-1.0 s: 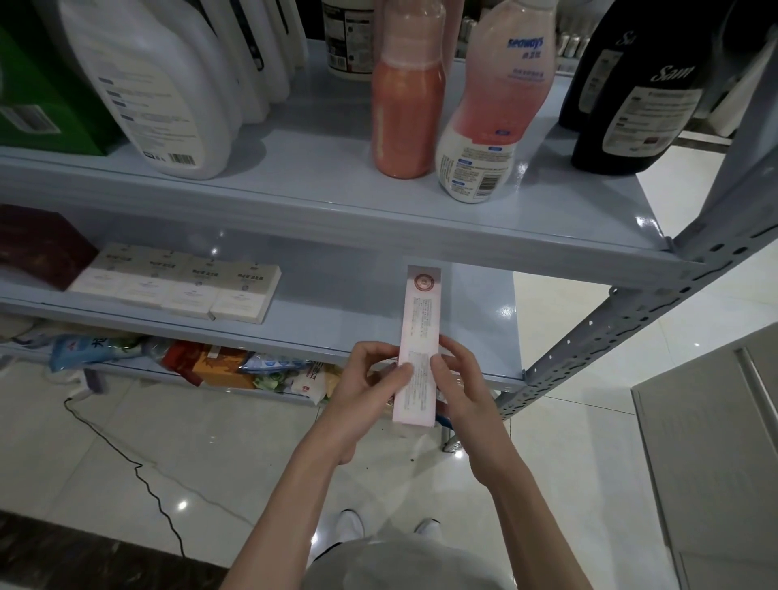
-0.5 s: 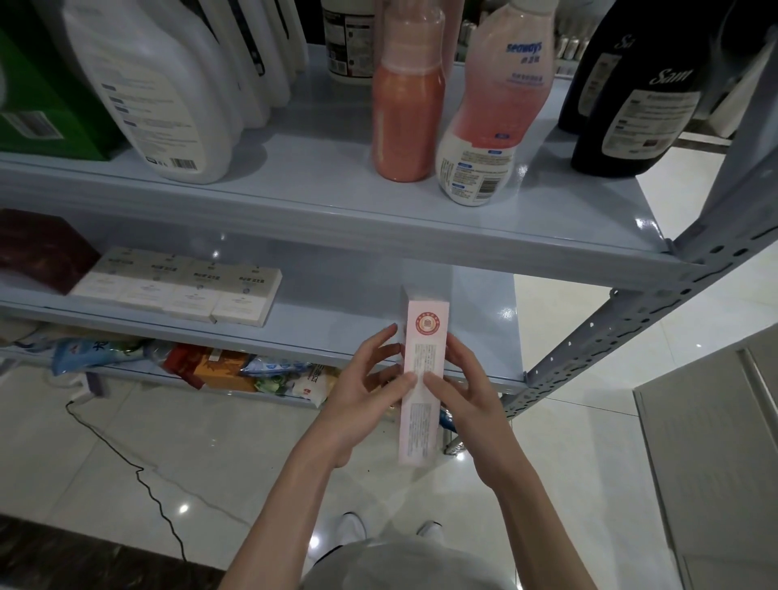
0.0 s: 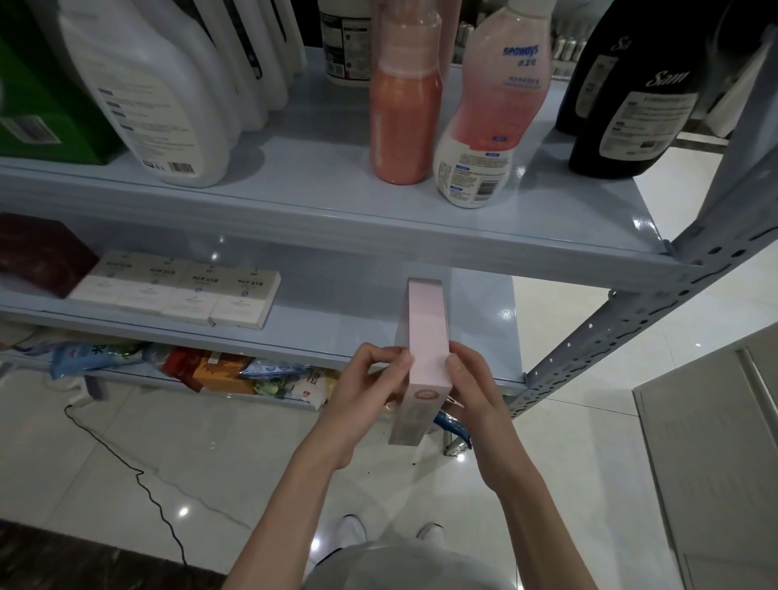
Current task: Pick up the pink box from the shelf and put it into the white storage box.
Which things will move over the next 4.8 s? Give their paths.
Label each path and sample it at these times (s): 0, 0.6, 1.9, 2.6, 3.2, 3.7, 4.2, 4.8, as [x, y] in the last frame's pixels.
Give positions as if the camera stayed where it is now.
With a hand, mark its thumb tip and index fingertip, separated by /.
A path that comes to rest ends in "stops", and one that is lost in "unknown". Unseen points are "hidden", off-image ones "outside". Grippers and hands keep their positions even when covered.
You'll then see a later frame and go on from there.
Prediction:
pink box with cherry blossom print: [423, 362] [433, 365] [414, 362] [413, 375] [427, 365] [435, 374] [432, 381] [423, 365]
left hand: [408, 356]/[402, 364] [432, 385]/[418, 345] [393, 346]/[403, 330] [406, 362]/[407, 339] [401, 358]/[404, 345] [417, 352]/[416, 329] [413, 352]/[417, 332] [406, 360]/[409, 354]
right hand: [445, 355]/[434, 347] [457, 378]/[447, 350] [440, 370]/[430, 335] [438, 368]/[433, 340] [456, 355]/[432, 340] [453, 359]/[431, 350] [453, 365]/[436, 340] [442, 373]/[435, 341]

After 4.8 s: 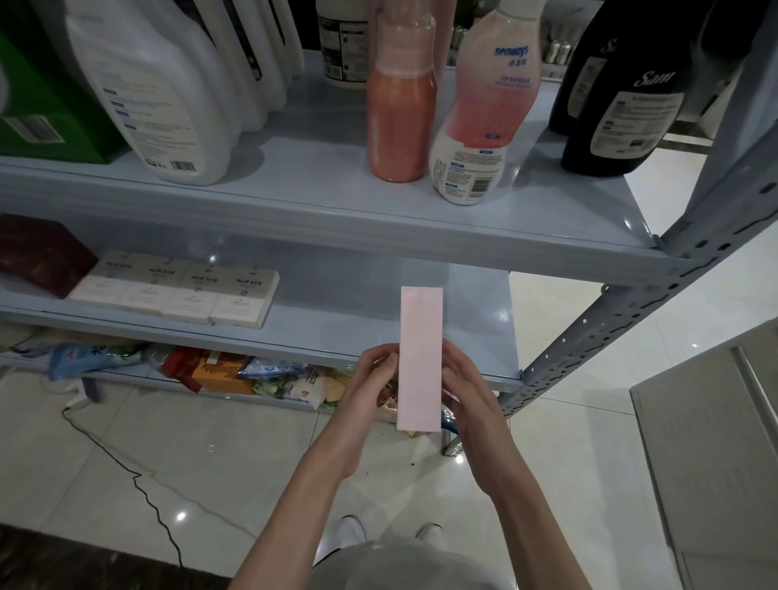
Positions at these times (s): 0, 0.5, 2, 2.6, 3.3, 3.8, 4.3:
pink box with cherry blossom print: [421, 359] [423, 348] [419, 355] [423, 364] [459, 362] [458, 360] [458, 327]
left hand: [403, 354]/[407, 349] [407, 351]/[406, 344] [397, 405]/[378, 354] [380, 377]/[375, 352] [430, 394]/[423, 352] [431, 390]/[419, 352] [434, 347]/[421, 320]
right hand: [439, 366]/[432, 336] [445, 363]/[432, 338] [468, 356]/[477, 343] [467, 389]/[464, 369] [494, 404]/[505, 375] [491, 402]/[497, 373] [489, 356]/[483, 337]

